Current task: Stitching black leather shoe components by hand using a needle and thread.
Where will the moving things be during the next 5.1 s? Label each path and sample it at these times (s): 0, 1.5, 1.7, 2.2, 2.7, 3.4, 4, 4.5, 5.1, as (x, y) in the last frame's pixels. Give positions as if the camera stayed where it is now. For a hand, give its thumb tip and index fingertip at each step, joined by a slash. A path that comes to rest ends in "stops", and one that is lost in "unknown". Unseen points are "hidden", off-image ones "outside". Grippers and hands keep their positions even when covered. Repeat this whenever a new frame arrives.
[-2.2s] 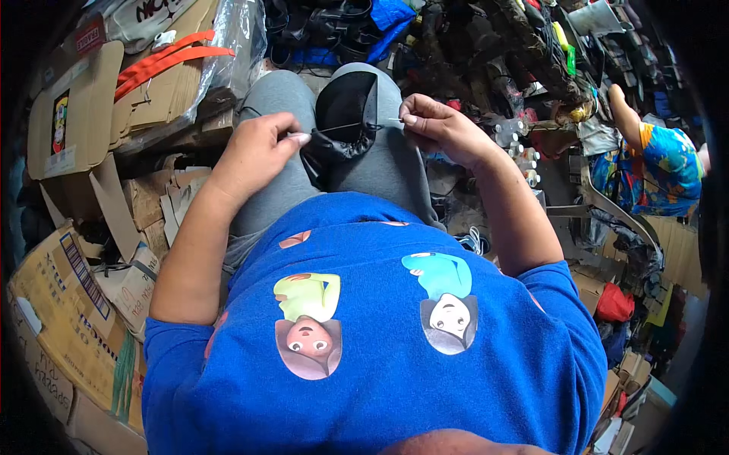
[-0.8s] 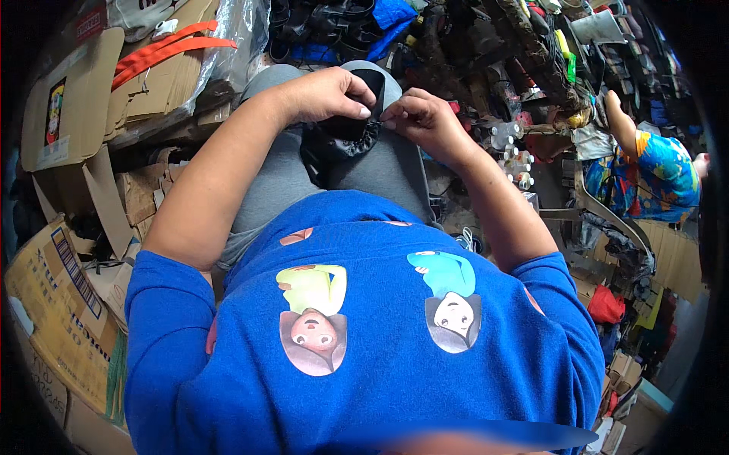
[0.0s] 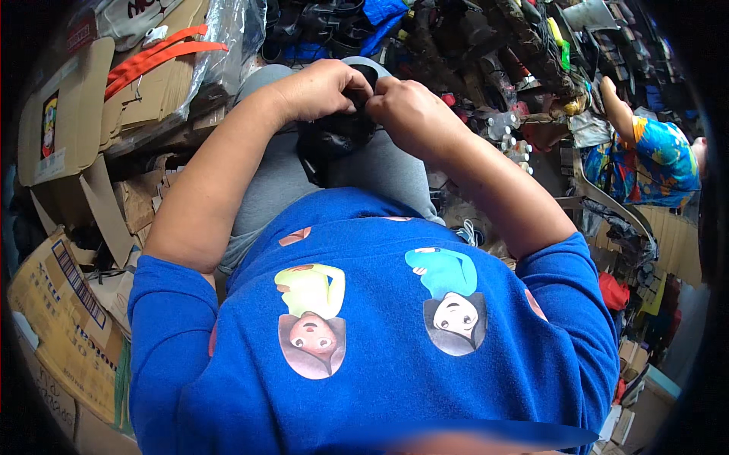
black leather shoe upper: (339, 123) (338, 117) (338, 114) (344, 122) (356, 120) (345, 120) stops
black thread: hidden (343, 111) (343, 110) (381, 122) (389, 128) (387, 123) hidden hidden hidden
left hand: (349, 113)/(367, 99) (255, 40)/(252, 78) (246, 46)/(245, 78) (368, 106)/(361, 77) (379, 113)/(374, 83) (363, 108)/(371, 98) (360, 109)/(377, 101) stops
right hand: (383, 113)/(376, 113) (441, 63)/(437, 92) (452, 81)/(444, 107) (396, 115)/(398, 110) (405, 143)/(421, 144) (403, 126)/(390, 114) (400, 129)/(388, 116) (403, 126)/(387, 115) (395, 119)/(383, 114)

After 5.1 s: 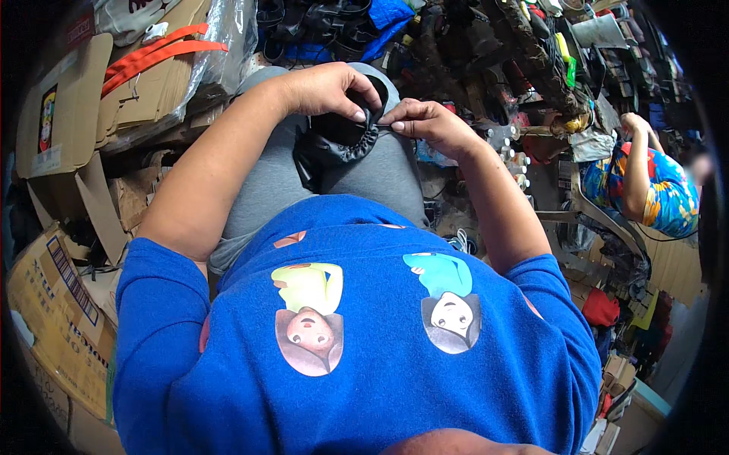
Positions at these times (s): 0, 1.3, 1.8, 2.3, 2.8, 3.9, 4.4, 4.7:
black leather shoe upper: (341, 125) (345, 122) (346, 121) (347, 122) (347, 121) (349, 118) (353, 118) (358, 118)
black thread: hidden (360, 124) (362, 126) (363, 127) (369, 129) (366, 127) (380, 130) (384, 130)
metal sewing needle: (375, 125) (349, 122) (349, 120) (352, 119) (355, 123) hidden hidden hidden
left hand: (360, 122)/(375, 111) (328, 129)/(336, 120) (321, 123)/(335, 114) (326, 124)/(338, 115) (333, 126)/(344, 121) (342, 127)/(338, 119) (340, 124)/(343, 119) (345, 124)/(346, 120)
right hand: (393, 129)/(381, 123) (390, 147)/(374, 127) (405, 134)/(374, 122) (402, 132)/(376, 123) (392, 126)/(375, 120) (374, 125)/(380, 122) (414, 133)/(418, 135) (411, 91)/(413, 79)

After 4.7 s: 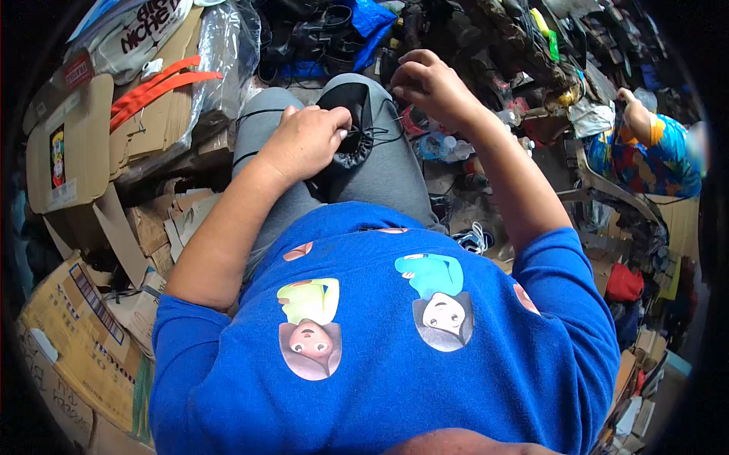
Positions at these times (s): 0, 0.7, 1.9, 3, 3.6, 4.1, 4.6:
black leather shoe upper: (351, 125) (334, 131) (337, 131) (337, 137) (337, 139) (338, 139) (336, 131)
black thread: (378, 132) (335, 129) (353, 130) (376, 128) hidden hidden (326, 125)
metal sewing needle: hidden (250, 131) hidden (365, 127) (366, 132) hidden hidden
left hand: (340, 132)/(341, 129) (237, 140)/(237, 138) (318, 143)/(329, 124) (354, 128)/(350, 110) (353, 133)/(363, 122) (344, 138)/(359, 127) (205, 89)/(201, 73)
right hand: (397, 91)/(397, 80) (427, 85)/(426, 86) (385, 140)/(387, 126) (383, 122)/(373, 119) (383, 139)/(375, 132) (375, 133)/(371, 134) (365, 128)/(362, 121)

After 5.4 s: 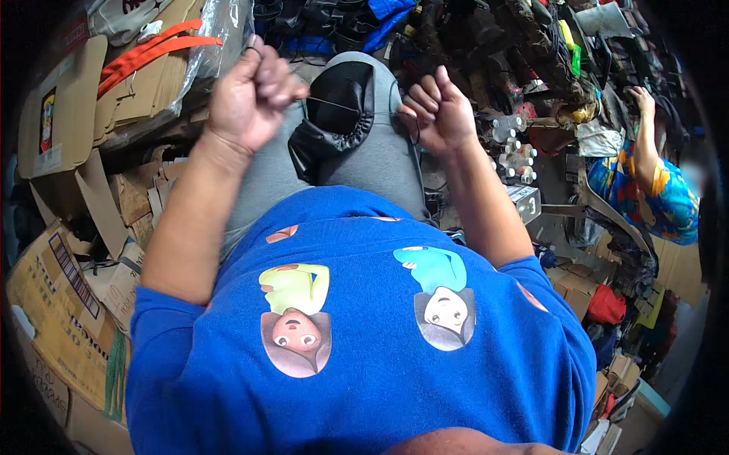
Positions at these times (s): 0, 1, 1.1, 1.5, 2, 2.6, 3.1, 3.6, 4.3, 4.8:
black leather shoe upper: (336, 111) (361, 113) (356, 112) (346, 117) (343, 119) (343, 121) (343, 119) stops
black thread: (339, 107) (386, 134) (386, 134) (386, 134) (387, 133) (380, 133) hidden hidden (354, 118) (354, 116)
metal sewing needle: hidden hidden hidden hidden hidden (374, 122) (370, 122) (367, 121) (345, 116) (330, 118)
left hand: (243, 42)/(255, 68) (346, 152)/(346, 129) (341, 152)/(345, 131) (363, 107)/(365, 89) (373, 112)/(367, 105) (353, 114)/(368, 106) (361, 108)/(371, 105) (356, 115)/(369, 108) (320, 91)/(344, 78) (311, 124)/(317, 115)
right hand: (448, 67)/(446, 98) (379, 101)/(399, 100) (372, 102)/(389, 99) (369, 132)/(378, 131) (416, 153)/(434, 167) (402, 135)/(386, 122) (394, 139)/(380, 122) (392, 132)/(378, 122) (385, 132)/(373, 122) (385, 145)/(366, 125)

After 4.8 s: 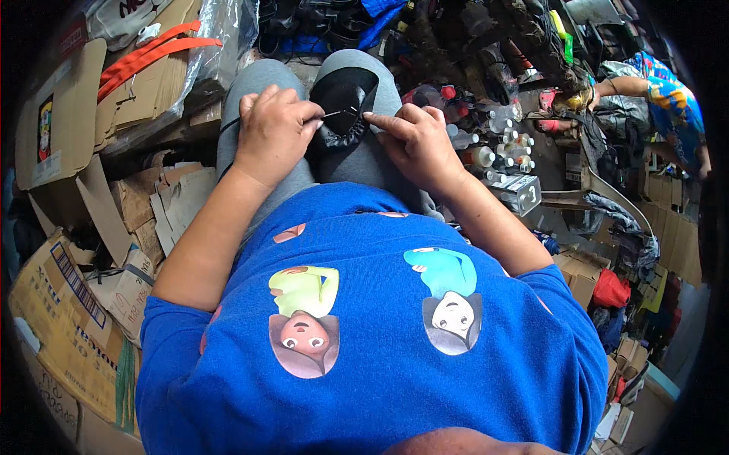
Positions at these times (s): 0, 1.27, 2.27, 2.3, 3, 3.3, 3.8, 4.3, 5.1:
black leather shoe upper: (343, 111) (348, 112) (348, 109) (347, 109) (356, 105) (346, 106) (340, 111) (346, 109) (338, 112)
black thread: (355, 111) (366, 122) (364, 115) (366, 115) (388, 124) (376, 120) (339, 113) (344, 109) (340, 116)
metal sewing needle: (333, 114) (351, 114) (348, 112) (348, 112) hidden hidden hidden hidden hidden
left hand: (313, 121)/(319, 112) (331, 118)/(342, 112) (337, 117)/(334, 108) (333, 118)/(328, 109) (345, 115)/(347, 108) (339, 115)/(341, 108) (238, 107)/(239, 105) (106, 154)/(104, 144) (256, 131)/(247, 134)
right hand: (388, 139)/(369, 119) (392, 120)/(370, 113) (374, 116)/(376, 112) (378, 116)/(380, 111) (406, 82)/(408, 79) (391, 114)/(388, 109) (435, 66)/(424, 71) (494, 126)/(488, 115) (405, 120)/(413, 115)

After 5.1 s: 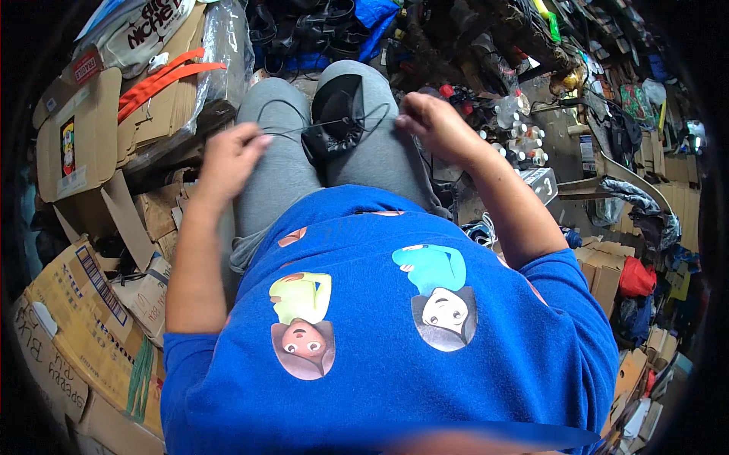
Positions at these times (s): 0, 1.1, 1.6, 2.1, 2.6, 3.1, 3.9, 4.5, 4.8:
black thread: (339, 122) (378, 124) (370, 118) (362, 112) (333, 110) (340, 117) (378, 151) stops
left hand: (262, 142)/(255, 145) (353, 117)/(354, 108) (348, 126)/(362, 114) (331, 110)/(333, 86) (255, 74)/(277, 76) (235, 97)/(244, 101) (338, 161)/(337, 140) (342, 166)/(339, 143) (352, 149)/(347, 135)
right hand: (401, 120)/(409, 114) (381, 122)/(373, 114) (379, 125)/(371, 121) (375, 105)/(369, 109) (430, 60)/(409, 68) (444, 97)/(435, 109) outside (492, 452)/outside (356, 113)/(355, 88)

